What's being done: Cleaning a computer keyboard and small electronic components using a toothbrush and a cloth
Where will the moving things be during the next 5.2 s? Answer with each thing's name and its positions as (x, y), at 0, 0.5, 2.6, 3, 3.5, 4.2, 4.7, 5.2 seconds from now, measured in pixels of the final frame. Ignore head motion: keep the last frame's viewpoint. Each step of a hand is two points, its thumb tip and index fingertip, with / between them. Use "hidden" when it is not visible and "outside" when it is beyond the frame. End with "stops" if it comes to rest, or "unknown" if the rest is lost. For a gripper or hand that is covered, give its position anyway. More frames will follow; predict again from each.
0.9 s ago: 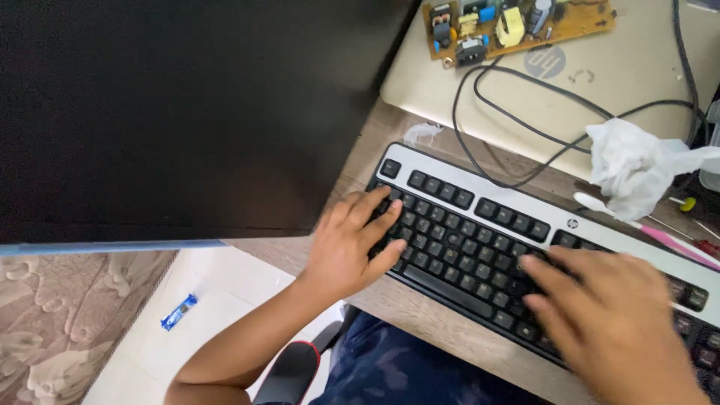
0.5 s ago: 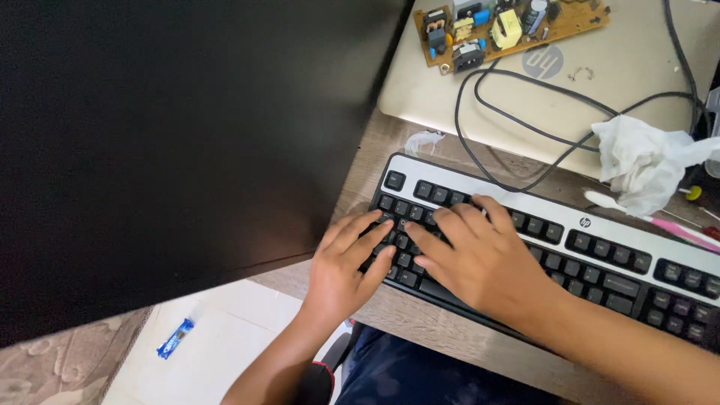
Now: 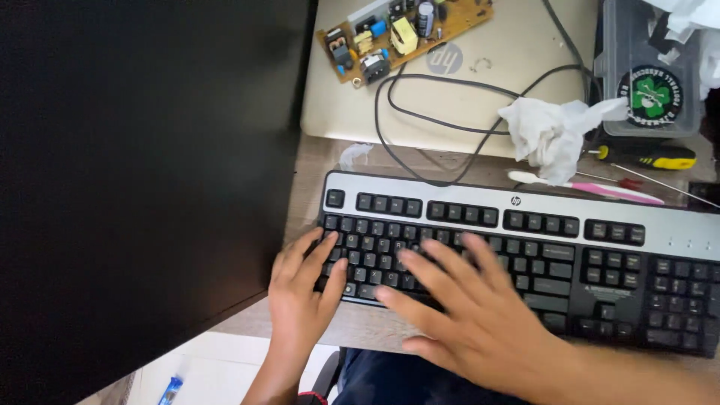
red-handled screwdriver: (686, 194) (686, 194) hidden (437, 228) (438, 204) (474, 259) (472, 267) (633, 187)
left hand: (341, 259)/(335, 236) (465, 326)/(447, 272) (393, 314)/(349, 253) (391, 314)/(351, 252) (363, 277)/(349, 241) (351, 238)/(352, 204) (348, 240)/(354, 211) (331, 259)/(323, 237)
right hand: (404, 343)/(385, 286) (472, 336)/(479, 272) (550, 239)/(513, 219) (407, 249)/(399, 248) (385, 223)/(382, 226) (388, 235)/(375, 235) (389, 236)/(378, 240) (572, 202)/(547, 189)

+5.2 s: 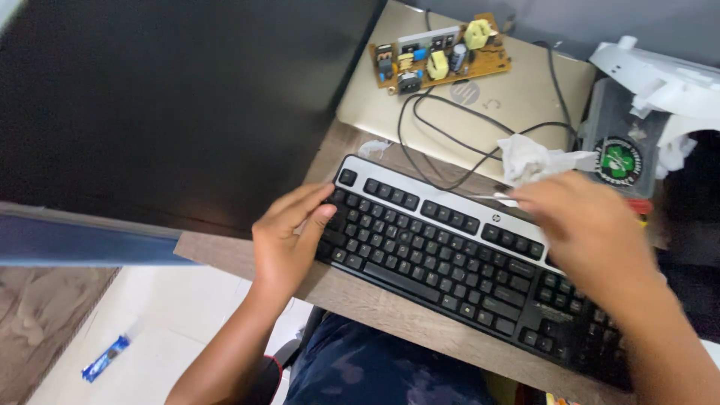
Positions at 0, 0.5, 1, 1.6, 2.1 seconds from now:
red-handled screwdriver: (574, 202) (599, 233) (593, 230) (625, 260) (634, 242)
left hand: (332, 208)/(330, 188) (463, 199)/(483, 191) (472, 191)/(487, 188) (472, 196)/(483, 193) (474, 197)/(489, 190)
right hand: (531, 213)/(514, 200) (585, 253)/(558, 234) (570, 235)/(557, 226) (575, 242)/(561, 234) (600, 224)/(592, 215)

